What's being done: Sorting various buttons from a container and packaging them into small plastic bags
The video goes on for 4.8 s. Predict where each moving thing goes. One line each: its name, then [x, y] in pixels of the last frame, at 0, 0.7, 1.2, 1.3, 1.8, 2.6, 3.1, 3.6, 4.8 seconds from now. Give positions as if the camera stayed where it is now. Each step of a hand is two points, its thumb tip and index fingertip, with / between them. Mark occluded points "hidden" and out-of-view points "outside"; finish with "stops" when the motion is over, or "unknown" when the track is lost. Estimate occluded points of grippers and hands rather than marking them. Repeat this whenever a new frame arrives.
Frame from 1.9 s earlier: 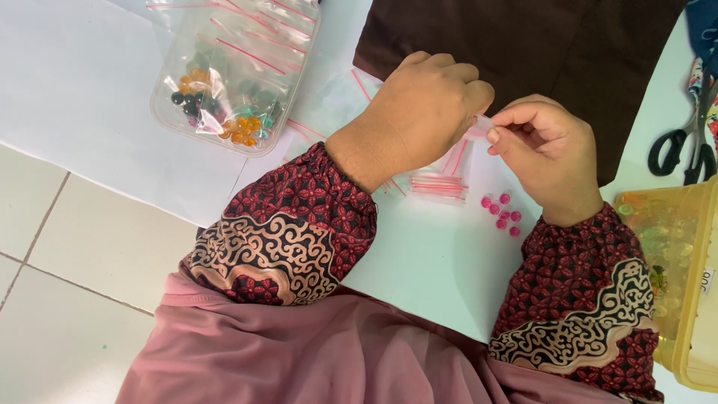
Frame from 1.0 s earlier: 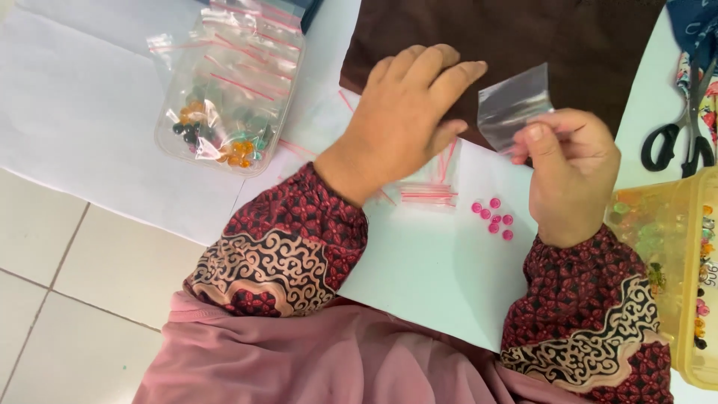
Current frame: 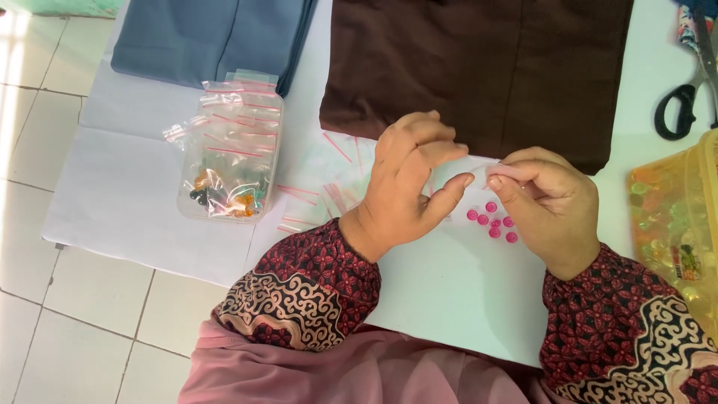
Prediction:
clear zip bag with red seal: [485, 172] [481, 138] [466, 137] [464, 136] [468, 130] [466, 138] [462, 139] [458, 140] [497, 150]
left hand: [466, 172]/[462, 149] [471, 177]/[478, 170] [483, 195]/[472, 181] [481, 187]/[472, 182] [479, 180]/[467, 169] [480, 177]/[471, 179] [485, 184]/[477, 183] [481, 182]/[476, 175] [468, 190]/[463, 194]
right hand: [492, 179]/[492, 175] [490, 181]/[478, 162] [476, 185]/[473, 161] [477, 181]/[470, 160] [477, 186]/[472, 155] [474, 184]/[474, 160] [477, 181]/[483, 170] [489, 178]/[482, 170] [495, 183]/[490, 193]

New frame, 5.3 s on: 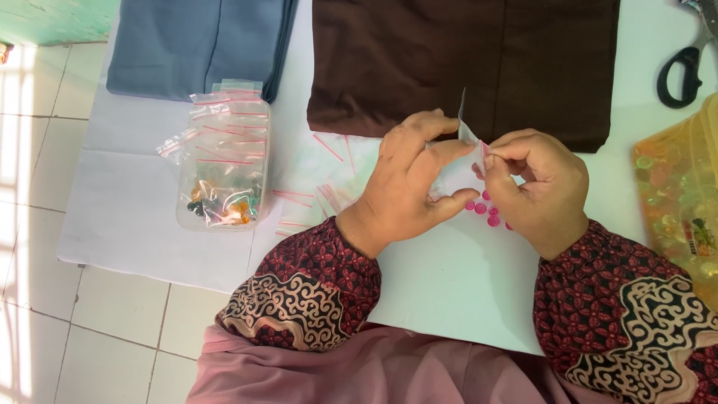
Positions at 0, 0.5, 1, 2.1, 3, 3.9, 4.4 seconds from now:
clear zip bag with red seal: [469, 137] [470, 165] [467, 173] [475, 191] [468, 141] [474, 143] [465, 155]
left hand: [477, 184]/[469, 147] [480, 179]/[477, 152] [472, 169]/[476, 140] [497, 211]/[495, 175] [421, 134]/[418, 114] [429, 142]/[428, 112] [454, 168]/[446, 116]
right hand: [494, 158]/[493, 164] [478, 170]/[482, 173] [485, 170]/[464, 170] [475, 195]/[486, 189] [501, 159]/[497, 155] [493, 169]/[494, 152] [483, 180]/[491, 155]

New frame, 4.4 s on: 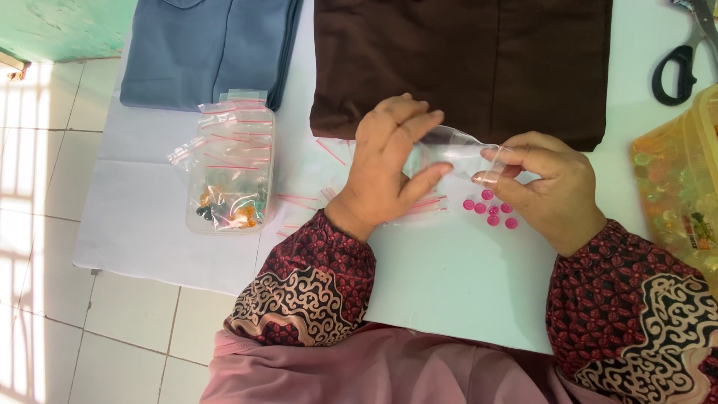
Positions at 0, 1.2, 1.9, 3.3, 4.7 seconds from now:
clear zip bag with red seal: [460, 154] [418, 123] [456, 169] [449, 154] [468, 182]
pink button: [487, 194] [484, 195] [514, 162] hidden hidden
pink button: [469, 204] [469, 204] [469, 204] [485, 176] hidden
pink button: [480, 208] [480, 208] [480, 208] hidden [510, 172]
left hand: [447, 165]/[437, 115] [431, 142]/[418, 96] [472, 193]/[469, 142] [462, 179]/[451, 130] [479, 209]/[480, 160]
right hand: [478, 178]/[484, 153] [489, 195]/[475, 193] [517, 163]/[511, 173] [486, 178]/[483, 170] [511, 168]/[513, 166]

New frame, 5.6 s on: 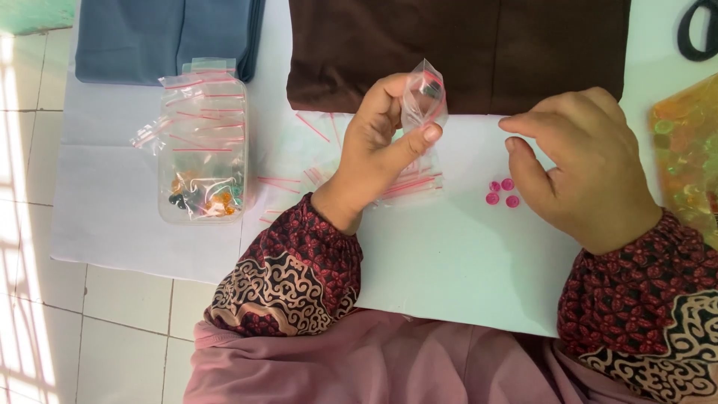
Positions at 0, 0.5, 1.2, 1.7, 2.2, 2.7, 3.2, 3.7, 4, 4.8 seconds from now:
clear zip bag with red seal: [423, 103] [439, 116] [445, 125] [448, 132] [465, 160] [467, 164] [464, 166] [396, 92] [403, 97] [433, 118]
pink button: [492, 199] [492, 199] hidden hidden [508, 153] hidden hidden hidden hidden hidden
left hand: [436, 129]/[425, 84] [451, 145]/[445, 99] [458, 157]/[448, 99] [462, 158]/[455, 108] [470, 183]/[479, 136] [473, 190]/[482, 139] [477, 195]/[482, 142] [402, 103]/[395, 67] [408, 107]/[406, 69] [445, 139]/[441, 98]
right hand: [518, 137]/[507, 125] [481, 210]/[476, 179] [512, 195]/[493, 208] [497, 192]/[476, 201] [519, 156]/[501, 165] [507, 156]/[505, 158] [503, 160]/[495, 165] [513, 146]/[508, 148] [502, 179]/[518, 182] [511, 199]/[527, 212]

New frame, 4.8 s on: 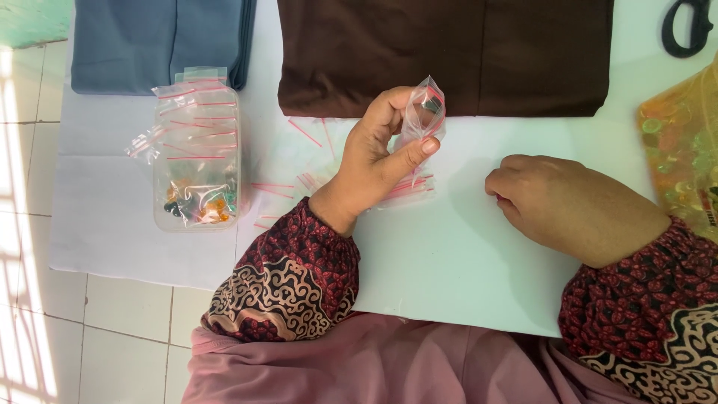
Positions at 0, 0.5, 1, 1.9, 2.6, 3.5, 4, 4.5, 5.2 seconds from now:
clear zip bag with red seal: [421, 121] [446, 148] [453, 171] [386, 103] [439, 141] [451, 160] [462, 147] [458, 156] [460, 165]
left hand: [432, 142]/[427, 101] [457, 179]/[456, 122] [467, 196]/[471, 149] [388, 105]/[387, 72] [452, 170]/[449, 119] [460, 184]/[461, 135] [461, 185]/[457, 114] [459, 175]/[459, 133] [454, 163]/[454, 161]
right hand: [503, 199]/[519, 212] [508, 141]/[505, 144] [486, 177]/[484, 180] [484, 201]/[493, 176] [506, 152]/[493, 158] [460, 196]/[472, 168] [504, 154]/[506, 156] [496, 155]/[500, 154] [479, 165]/[481, 160]

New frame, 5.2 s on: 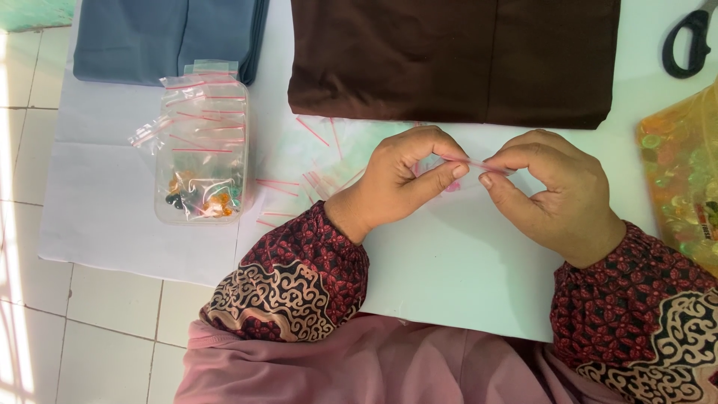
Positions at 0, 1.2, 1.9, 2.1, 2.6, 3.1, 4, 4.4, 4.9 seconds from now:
clear zip bag with red seal: [469, 171] [477, 171] [495, 169] [473, 166] [284, 227] [270, 210] [216, 154] stops
left hand: [465, 168]/[465, 166] [462, 166]/[465, 165] [449, 179]/[456, 178] [444, 170]/[458, 171] [236, 249]/[243, 248] [157, 286]/[130, 266] [282, 319]/[277, 277] [454, 384]/[450, 361] outside

